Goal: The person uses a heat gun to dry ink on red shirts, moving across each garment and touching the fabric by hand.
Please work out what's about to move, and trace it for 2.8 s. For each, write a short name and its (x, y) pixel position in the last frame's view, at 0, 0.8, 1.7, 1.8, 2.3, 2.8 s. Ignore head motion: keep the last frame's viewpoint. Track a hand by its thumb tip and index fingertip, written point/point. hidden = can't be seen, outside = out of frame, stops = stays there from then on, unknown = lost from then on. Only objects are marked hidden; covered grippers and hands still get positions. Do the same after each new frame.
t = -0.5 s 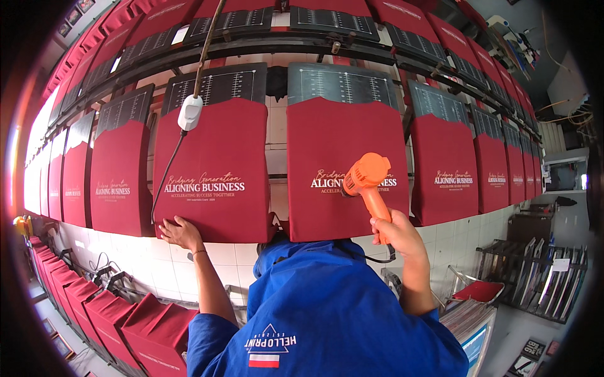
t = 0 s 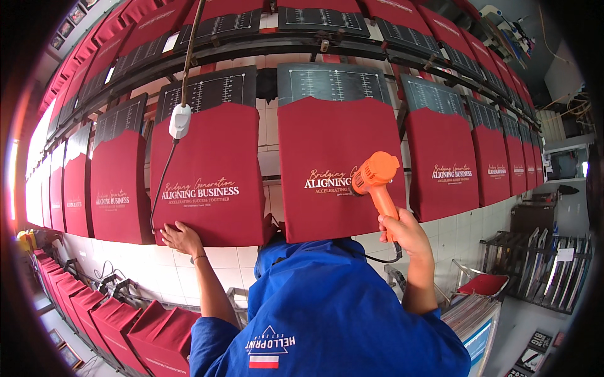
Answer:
orange heat gun: (377, 180) (405, 179) (399, 185) (373, 184) (233, 175) (216, 175)
power cord with white socket: (179, 122) (179, 122) (179, 122) (179, 122) (179, 148) (58, 190)
left hand: (176, 222)/(164, 225) (306, 190)/(292, 170) (272, 210)/(255, 189) (196, 201)/(174, 190) (142, 228)/(144, 228) (84, 234)/(86, 238)
right hand: (380, 217)/(379, 218) (405, 214)/(402, 215) (397, 221)/(392, 222) (373, 222)/(368, 223) (234, 216)/(237, 218) (211, 212)/(218, 215)

